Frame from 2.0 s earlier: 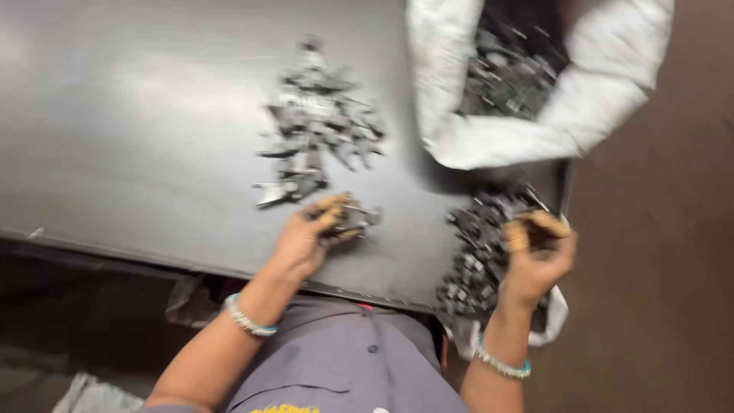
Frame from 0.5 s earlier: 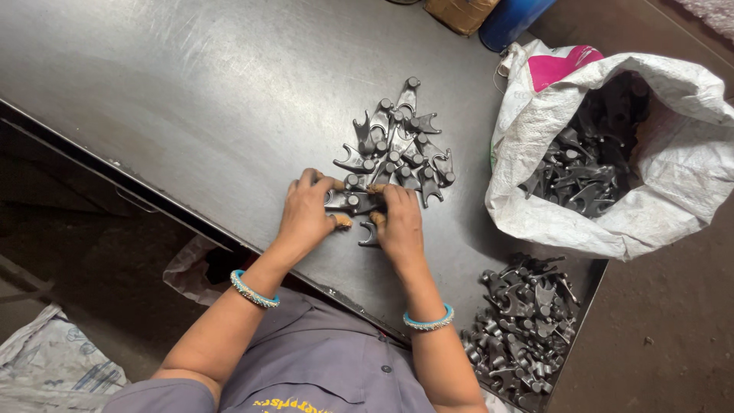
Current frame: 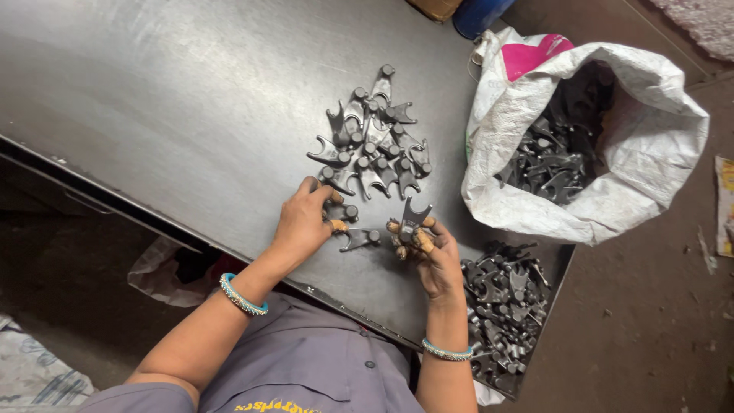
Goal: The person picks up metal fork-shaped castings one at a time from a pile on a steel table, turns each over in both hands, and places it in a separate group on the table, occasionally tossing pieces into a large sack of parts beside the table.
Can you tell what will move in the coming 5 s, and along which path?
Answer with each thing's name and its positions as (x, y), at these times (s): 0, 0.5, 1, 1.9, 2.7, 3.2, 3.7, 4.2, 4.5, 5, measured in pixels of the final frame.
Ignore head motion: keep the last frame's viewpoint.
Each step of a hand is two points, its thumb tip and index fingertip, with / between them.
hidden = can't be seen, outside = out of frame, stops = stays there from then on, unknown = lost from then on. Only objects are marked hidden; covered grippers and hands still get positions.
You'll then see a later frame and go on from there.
metal fork casting: (361, 239) (361, 239) (374, 242) (380, 241) hidden hidden hidden hidden hidden hidden
metal fork casting: (342, 212) (356, 215) (362, 217) hidden (369, 224) (407, 227) hidden hidden hidden hidden
metal fork casting: (388, 176) (388, 176) (388, 176) (388, 176) (388, 176) (388, 176) (387, 169) (384, 218) (391, 223) (442, 213)
metal fork casting: (337, 124) (337, 124) (337, 124) (337, 124) (337, 124) (337, 124) (337, 124) (337, 101) stops
metal fork casting: hidden hidden hidden hidden hidden (348, 178) (348, 178) (354, 183) (356, 181) (361, 196)
left hand: (342, 225)/(336, 200) (349, 225)/(351, 202) (351, 209)/(353, 202) (372, 220)/(375, 225) (349, 181)/(342, 145) (344, 188)/(345, 157) (344, 186)/(344, 149) (331, 171)/(350, 99) (339, 178)/(351, 109) (341, 207)/(353, 147)
right hand: (419, 233)/(421, 222) (508, 205)/(499, 179) (395, 249)/(410, 237) (422, 245)/(412, 242) (371, 238)/(379, 214) (416, 233)/(407, 221) (374, 185)/(388, 154) (377, 230)/(389, 205) (374, 229)/(393, 210) (461, 203)/(462, 191)

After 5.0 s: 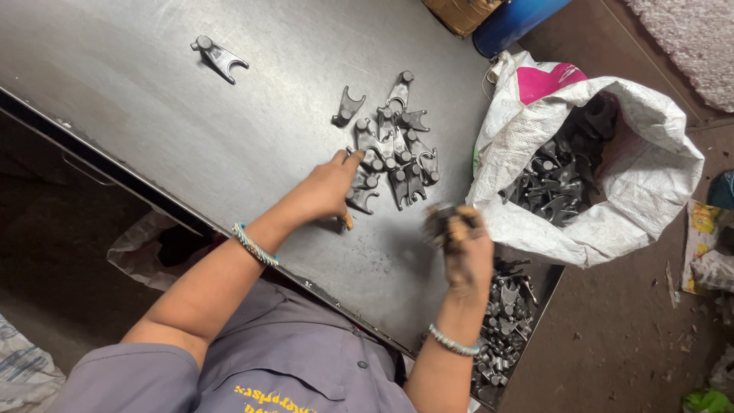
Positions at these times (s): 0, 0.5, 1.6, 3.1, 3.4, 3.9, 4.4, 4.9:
metal fork casting: (220, 59) (220, 59) (266, 109) (329, 151) stops
metal fork casting: hidden (118, 46) (247, 82) hidden hidden hidden hidden hidden
metal fork casting: (399, 188) (403, 193) (412, 238) hidden hidden hidden hidden hidden
metal fork casting: hidden hidden (345, 249) (393, 243) (390, 240) (453, 219) hidden hidden
metal fork casting: (361, 200) (363, 214) (363, 214) (363, 214) (363, 214) (363, 214) (370, 240) (142, 263)
metal fork casting: (364, 180) (355, 195) (355, 195) hidden hidden hidden hidden (392, 236)
left hand: (339, 208)/(358, 150) (324, 145)/(301, 115) (310, 150)/(276, 81) (372, 238)/(376, 227) (373, 235)/(374, 230) (369, 227)/(364, 216) (357, 226)/(356, 223) (159, 257)/(131, 239)
right hand: (458, 216)/(461, 204) (390, 202)/(406, 185) (425, 240)/(423, 226) (409, 249)/(421, 234) (401, 246)/(402, 238) (471, 233)/(477, 234) (378, 251)/(397, 237) (376, 239)/(396, 223)

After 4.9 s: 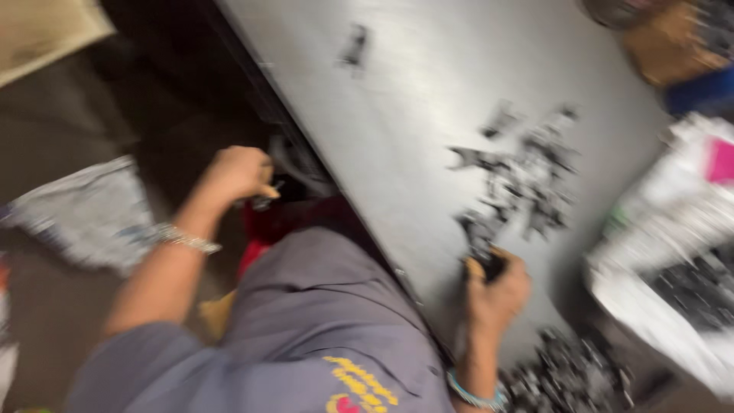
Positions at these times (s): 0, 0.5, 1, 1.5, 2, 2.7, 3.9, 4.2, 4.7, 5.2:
metal fork casting: (473, 158) (473, 158) (473, 158) (473, 158) (473, 158) (473, 158) (455, 200) (453, 203) (458, 213) (462, 216)
metal fork casting: (264, 197) (237, 174) hidden hidden hidden hidden hidden hidden hidden hidden
metal fork casting: (489, 264) (492, 262) (479, 276) (473, 272) (476, 263) hidden hidden hidden hidden hidden
metal fork casting: (516, 228) (516, 228) (516, 228) (516, 228) (516, 228) (516, 228) (516, 228) (502, 241) (521, 273) (535, 286)
left hand: (279, 198)/(264, 174) (251, 171)/(242, 164) (425, 198)/(435, 172) (463, 250)/(464, 252) (463, 226)/(468, 219) (361, 64)/outside (430, 221)/(459, 183) (430, 221)/(461, 182) (451, 249)/(459, 182) (466, 253)/(466, 180)
right hand: (470, 261)/(497, 253) (481, 264)/(500, 257) (495, 293)/(521, 282) (490, 288)/(506, 274) (504, 280)/(500, 274) (455, 237)/(478, 219) (515, 243)/(540, 218) (480, 254)/(500, 227) (510, 278)/(522, 277) (521, 302)/(529, 283)

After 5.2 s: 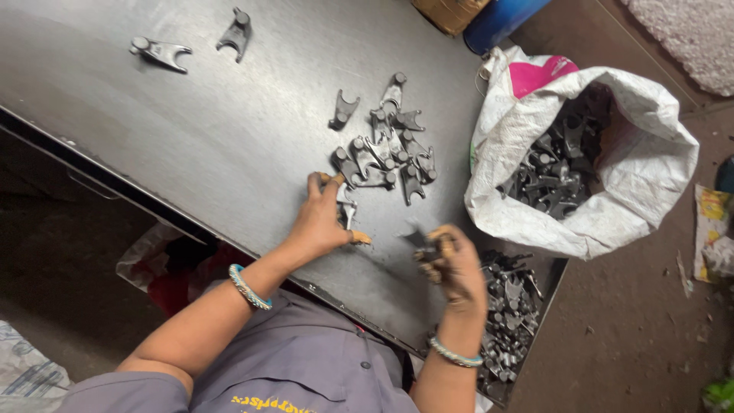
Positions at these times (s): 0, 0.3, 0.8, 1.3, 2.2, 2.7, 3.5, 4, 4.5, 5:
metal fork casting: (346, 206) (362, 211) (367, 221) stops
metal fork casting: (235, 34) (235, 34) (235, 34) (256, 40) hidden hidden hidden hidden hidden hidden
metal fork casting: (161, 54) (161, 54) (160, 49) (224, 107) (327, 199) stops
metal fork casting: (412, 182) (412, 182) (412, 182) (412, 182) (412, 182) (417, 176) (422, 221) hidden hidden hidden
metal fork casting: (425, 165) (425, 165) (425, 165) (425, 165) (425, 165) (425, 165) (425, 165) (426, 166) (413, 224) (438, 215)
metal fork casting: (375, 180) (375, 180) (390, 213) (400, 212) (409, 238) hidden hidden hidden hidden hidden
left hand: (367, 236)/(340, 172) (388, 246)/(354, 173) (212, 88)/(126, 29) (292, 59)/(271, 3) (345, 225)/(339, 169) (337, 234)/(338, 171) (329, 216)/(342, 167) stops
right hand: (431, 256)/(432, 236) (402, 194)/(420, 173) (395, 225)/(404, 206) (398, 224)/(420, 211) (426, 244)/(411, 236) (410, 193)/(425, 166) (436, 215)/(441, 199) (413, 180)/(430, 165) (417, 228)/(433, 222) (450, 215)/(447, 203)

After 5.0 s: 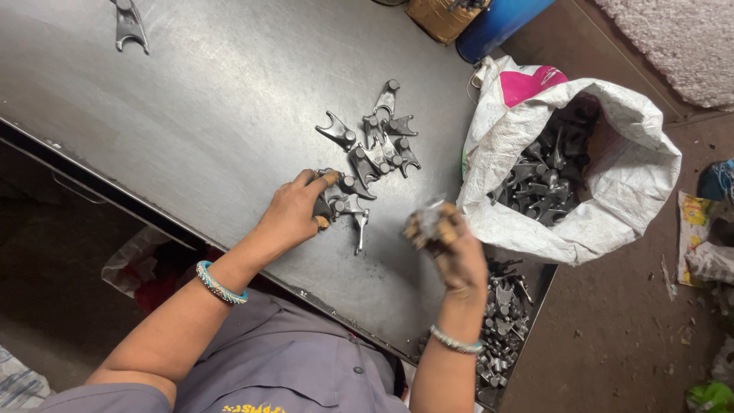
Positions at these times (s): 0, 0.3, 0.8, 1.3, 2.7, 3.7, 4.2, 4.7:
metal fork casting: (406, 155) (407, 155) (396, 214) (391, 222) hidden hidden hidden hidden
metal fork casting: hidden hidden (402, 171) (402, 171) (397, 176) (392, 255) (388, 252) (426, 245)
left hand: (325, 220)/(335, 173) (329, 220)/(338, 173) (329, 220)/(338, 174) (322, 211)/(328, 171) (408, 127)/(412, 88) (387, 222)/(397, 200) (341, 222)/(347, 200) (330, 235)/(320, 165)
right hand: (442, 221)/(439, 209) (423, 159)/(426, 141) (393, 212)/(411, 198) (392, 232)/(417, 216) (383, 180)/(403, 160) (406, 262)/(410, 251) (411, 260)/(399, 249) (459, 225)/(449, 221)

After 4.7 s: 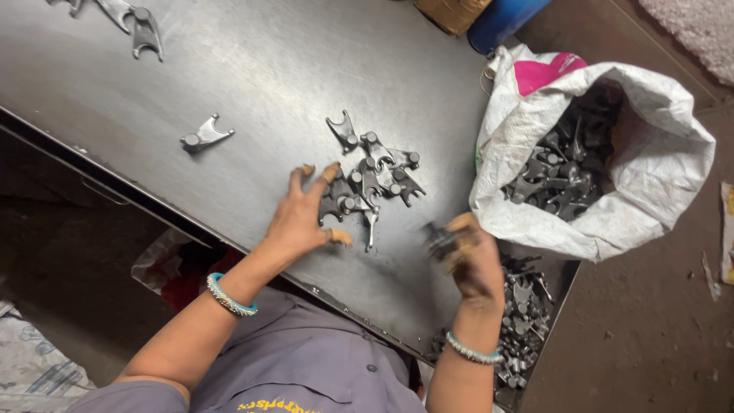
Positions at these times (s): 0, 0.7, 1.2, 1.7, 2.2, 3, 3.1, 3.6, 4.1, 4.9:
metal fork casting: (407, 186) (397, 233) (398, 237) (418, 237) hidden hidden hidden hidden hidden hidden
metal fork casting: hidden (397, 190) (397, 190) (397, 190) (397, 190) (417, 231) (421, 233) (420, 237) (472, 224) hidden
metal fork casting: (404, 158) (404, 158) (404, 158) (404, 158) (404, 158) (404, 158) (404, 158) (404, 158) (404, 158) (412, 206)
right hand: (475, 221)/(464, 218) (396, 238)/(422, 218) (393, 248)/(416, 230) (428, 245)/(424, 232) (423, 195)/(424, 180) (409, 244)/(432, 231) (420, 247)/(435, 233) (447, 245)/(431, 234) (496, 230)/(488, 214) (408, 219)/(436, 193)

